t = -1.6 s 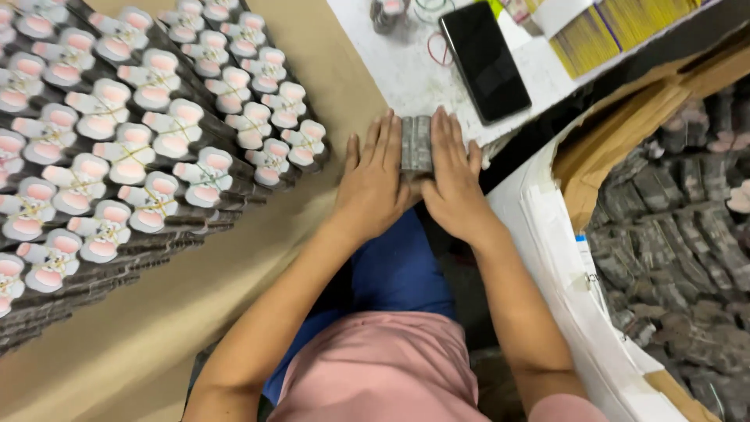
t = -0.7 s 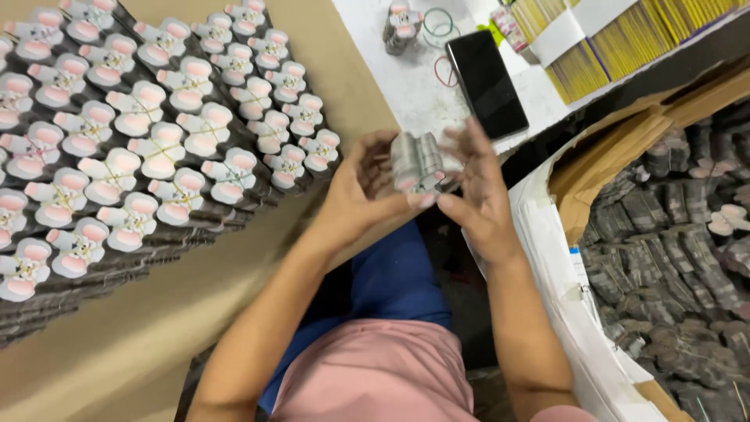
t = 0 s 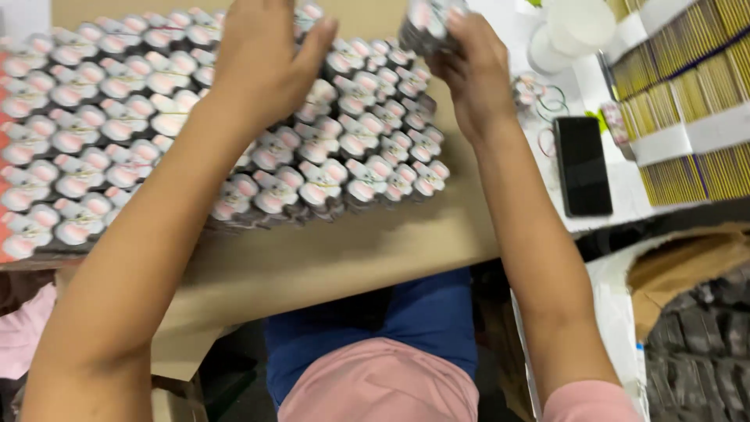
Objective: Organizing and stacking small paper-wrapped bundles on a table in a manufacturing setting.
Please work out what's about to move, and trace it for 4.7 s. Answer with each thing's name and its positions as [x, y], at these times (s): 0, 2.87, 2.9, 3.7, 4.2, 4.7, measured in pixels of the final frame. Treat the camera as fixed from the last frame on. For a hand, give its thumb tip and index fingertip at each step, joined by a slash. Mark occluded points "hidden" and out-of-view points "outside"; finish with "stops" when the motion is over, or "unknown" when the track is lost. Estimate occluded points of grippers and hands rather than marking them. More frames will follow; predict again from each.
banded bundle of mouse-shaped paper cutouts: hidden outside outside [506, 203] [516, 218] [510, 230]
right hand: [462, 22]/[450, 24] outside outside [480, 219]/[543, 184] [503, 249]/[539, 200] [493, 253]/[540, 199]

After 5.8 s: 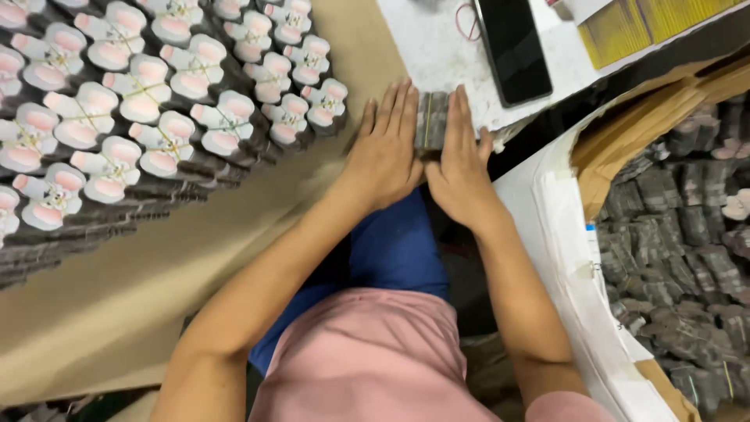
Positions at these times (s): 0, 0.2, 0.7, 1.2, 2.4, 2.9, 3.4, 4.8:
banded bundle of mouse-shaped paper cutouts: [432, 122] [434, 125] [444, 182] [312, 131] hidden hidden [290, 128] [290, 128]
banded bundle of mouse-shaped paper cutouts: hidden hidden hidden hidden hidden [697, 357] outside [457, 132]
left hand: [420, 164]/[406, 95] [419, 163]/[408, 95] [425, 199]/[431, 151] [244, 188]/[221, 141] [392, 254]/[375, 258] [346, 223]/[338, 213] [316, 234]/[307, 228] [431, 165]/[446, 113]
right hand: [431, 169]/[454, 98] [434, 170]/[457, 100] [427, 207]/[463, 127] [321, 161]/[341, 69] outside [687, 378]/[685, 320] [737, 414]/outside [428, 181]/[467, 119]

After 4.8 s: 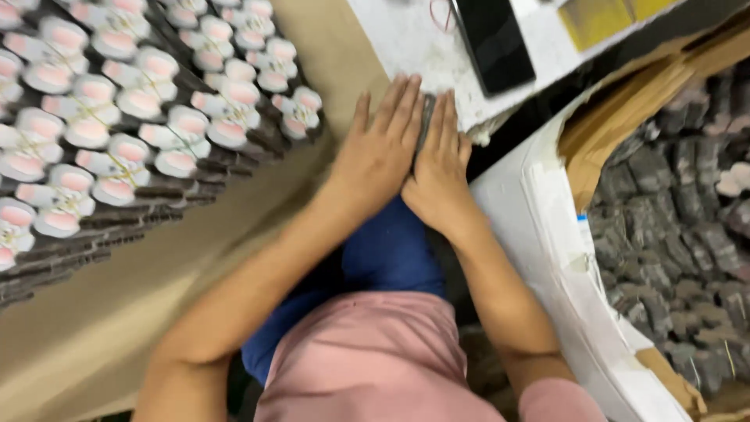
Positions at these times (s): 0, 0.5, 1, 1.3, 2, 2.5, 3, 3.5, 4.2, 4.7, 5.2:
banded bundle of mouse-shaped paper cutouts: [427, 117] [412, 107] [418, 123] [419, 117] [392, 138] [401, 157] [400, 141] [400, 124] [406, 125] [428, 126] [427, 125]
left hand: [403, 153]/[412, 98] [379, 158]/[389, 85] [391, 161]/[391, 87] [405, 158]/[395, 86] [340, 215]/[346, 186] [331, 213]/[340, 192] [328, 206]/[337, 187] [333, 203]/[343, 186] [390, 168]/[372, 103] [411, 160]/[416, 96] [409, 162]/[409, 91]
right hand: [403, 171]/[436, 104] [401, 148]/[427, 55] [413, 161]/[444, 91] [416, 162]/[449, 89] [374, 141]/[400, 84] [383, 177]/[402, 125] [346, 79]/[364, 22] [392, 149]/[413, 92] [405, 161]/[432, 92] [425, 168]/[442, 99] [422, 167]/[445, 98]

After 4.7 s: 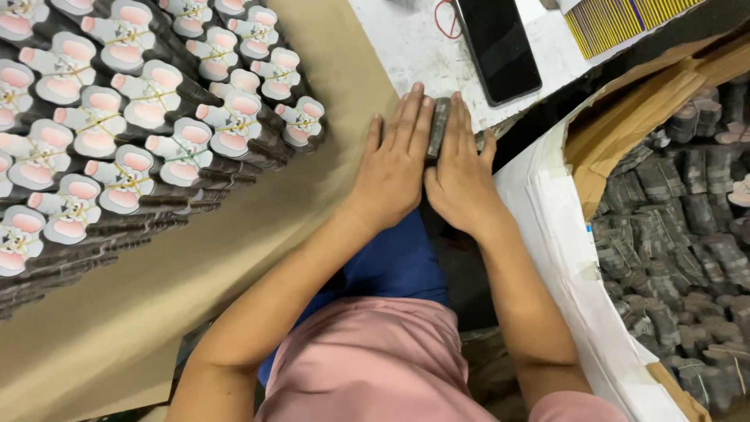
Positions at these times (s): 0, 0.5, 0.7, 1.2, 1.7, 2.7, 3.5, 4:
banded bundle of mouse-shaped paper cutouts: [437, 129] [437, 125] [437, 120] [415, 202] [380, 261] [203, 66] hidden hidden
left hand: [419, 163]/[425, 98] [417, 165]/[418, 93] [416, 159]/[418, 87] [408, 227]/[405, 144] [365, 266]/[385, 271] [284, 200]/[247, 128] [295, 163]/[248, 75] [313, 160]/[255, 61]
right hand: [434, 171]/[452, 101] [430, 170]/[455, 100] [431, 163]/[459, 98] [433, 227]/[455, 140] [416, 236]/[383, 208] [243, 37]/[249, 49] [395, 18]/[386, 21] [695, 239]/[694, 180]

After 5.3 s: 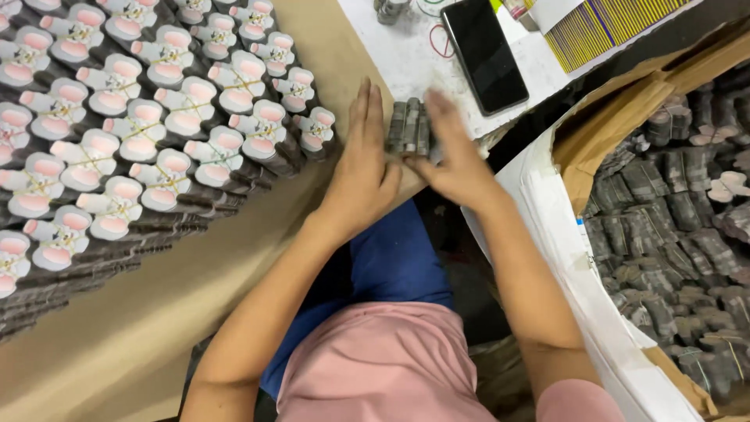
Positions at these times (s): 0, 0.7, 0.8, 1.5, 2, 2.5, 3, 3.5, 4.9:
banded bundle of mouse-shaped paper cutouts: [409, 128] [425, 102] [421, 128] [407, 137] [423, 150] [322, 29] [229, 43] hidden [229, 39]
left hand: [394, 165]/[374, 88] [397, 159]/[391, 88] [394, 156]/[376, 84] [403, 167]/[389, 102] [395, 176]/[404, 152] [327, 187]/[276, 106] [296, 187]/[232, 107] [277, 141]/[208, 64] [236, 53]/[232, 23]
right hand: [413, 165]/[433, 93] [415, 149]/[442, 64] [412, 148]/[437, 74] [416, 171]/[436, 101] [447, 168]/[429, 123] [351, 8]/[333, 1] [213, 34]/[238, 61] [382, 20]/[379, 26] unknown

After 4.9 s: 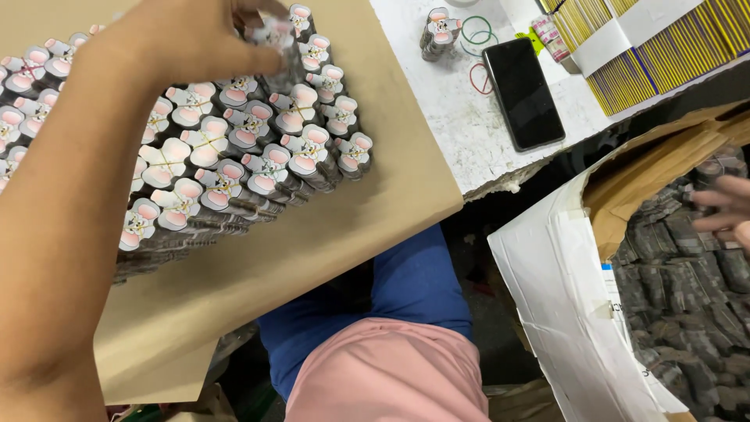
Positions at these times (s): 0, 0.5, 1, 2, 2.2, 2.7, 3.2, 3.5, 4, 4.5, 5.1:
banded bundle of mouse-shaped paper cutouts: [275, 49] [278, 68] hidden hidden [270, 59] stops
brown-topped bundle of paper cutouts: hidden hidden hidden [749, 225] [611, 237] [471, 140] [437, 46] [440, 35] [384, 22] [350, 32] [350, 32]
gray bundle of paper cutouts: hidden hidden hidden hidden hidden hidden hidden hidden [672, 275] [735, 178] [447, 62]
left hand: [279, 61]/[279, 35] [283, 89]/[289, 49] [341, 119]/[310, 39] [641, 237]/[613, 149] [605, 220]/[598, 207] [478, 156]/[455, 131] [446, 66]/[411, 22] [444, 51]/[427, 10] [425, 51]/[372, 10] [403, 186]/[399, 151] [385, 179]/[390, 159]

